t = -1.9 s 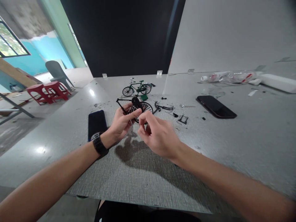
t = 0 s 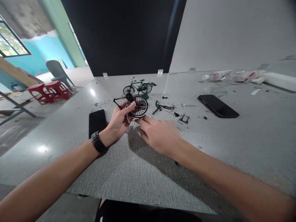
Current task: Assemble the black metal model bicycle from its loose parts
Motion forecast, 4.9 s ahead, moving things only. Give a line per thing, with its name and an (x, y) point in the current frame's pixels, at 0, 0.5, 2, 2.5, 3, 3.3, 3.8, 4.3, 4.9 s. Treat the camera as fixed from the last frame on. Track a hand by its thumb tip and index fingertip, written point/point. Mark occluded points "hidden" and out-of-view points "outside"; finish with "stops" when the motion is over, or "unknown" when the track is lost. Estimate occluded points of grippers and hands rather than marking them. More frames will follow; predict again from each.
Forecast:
left hand: (137, 103)/(134, 103) (138, 103)/(135, 103) (138, 101)/(136, 105) (140, 102)/(135, 106) (143, 106)/(137, 108) stops
right hand: (141, 129)/(138, 124) (135, 123)/(136, 126) (133, 126)/(130, 126) (132, 127)/(134, 123) (132, 127)/(132, 128) (133, 128)/(132, 128) (133, 127)/(134, 128) stops

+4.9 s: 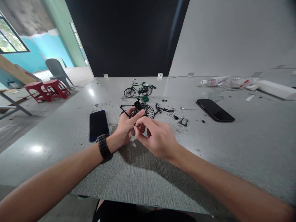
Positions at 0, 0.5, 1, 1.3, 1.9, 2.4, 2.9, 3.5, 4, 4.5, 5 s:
right hand: (137, 129)/(138, 130) (147, 117)/(148, 119) (145, 117)/(147, 118) (145, 116)/(148, 114) (146, 120)/(146, 120) (154, 118)/(148, 119) (146, 117)/(148, 117) (144, 116)/(147, 116) (148, 112)/(150, 113) (168, 106)/(169, 110) (176, 107)/(179, 109)

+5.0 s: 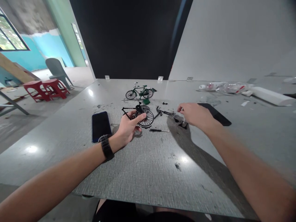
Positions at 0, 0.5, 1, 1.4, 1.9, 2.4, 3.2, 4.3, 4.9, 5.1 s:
right hand: (177, 111)/(179, 113) (188, 114)/(188, 113) unknown

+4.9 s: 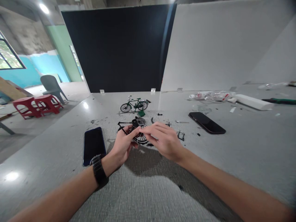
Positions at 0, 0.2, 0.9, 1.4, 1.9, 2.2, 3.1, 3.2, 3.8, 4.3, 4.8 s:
left hand: (142, 127)/(138, 129) (142, 127)/(139, 128) (142, 125)/(141, 129) (142, 125)/(141, 130) (142, 125)/(140, 131) (141, 124)/(142, 130) (144, 135)/(142, 129) (143, 135)/(142, 128) (144, 135)/(142, 129) (142, 134)/(141, 129) (141, 134)/(138, 131)
right hand: (146, 134)/(139, 131) (146, 134)/(139, 131) (145, 133)/(140, 132) (146, 133)/(143, 133) (146, 134)/(141, 135) (146, 132)/(141, 134) (147, 129)/(145, 132) (147, 129)/(145, 132) (147, 132)/(144, 134) (148, 135)/(140, 132) (147, 136)/(140, 130)

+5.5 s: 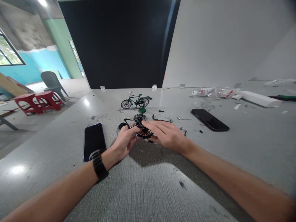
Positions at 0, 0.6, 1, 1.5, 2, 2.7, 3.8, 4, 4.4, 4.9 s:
black model bicycle frame with rear wheel: (140, 128) (141, 124) (142, 123) (142, 123) (140, 122) (141, 123) (140, 120) (139, 120) (139, 122) (139, 123)
left hand: (144, 129)/(142, 128) (140, 120)/(146, 125) (139, 119)/(144, 125) (138, 119)/(141, 127) (139, 119)/(141, 124) (139, 119)/(142, 124) (142, 124)/(137, 117) (142, 124)/(136, 118) (145, 126)/(142, 121) (145, 127)/(144, 122)
right hand: (148, 135)/(141, 124) (148, 133)/(142, 119) (150, 131)/(144, 118) (149, 132)/(144, 121) (146, 136)/(144, 121) (149, 130)/(143, 119) (147, 127)/(143, 116) (145, 127)/(141, 118) (147, 127)/(143, 117) (147, 129)/(143, 118)

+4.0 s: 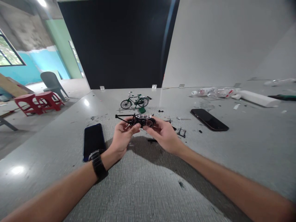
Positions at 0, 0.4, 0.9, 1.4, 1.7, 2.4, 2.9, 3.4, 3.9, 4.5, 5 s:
left hand: (141, 124)/(135, 119) (144, 127)/(141, 121) (144, 128)/(143, 122) (144, 128)/(142, 123) (144, 127)/(141, 123) (144, 129)/(140, 122) (143, 128)/(140, 124) (143, 127)/(140, 124) (144, 129)/(144, 121) stops
right hand: (144, 128)/(140, 118) (146, 128)/(141, 117) (146, 129)/(142, 118) (146, 129)/(141, 121) (147, 129)/(142, 121) (146, 128)/(143, 121) (146, 129)/(143, 122) (145, 128)/(145, 122) (147, 127)/(145, 120) (148, 126)/(144, 119) (148, 126)/(144, 114)

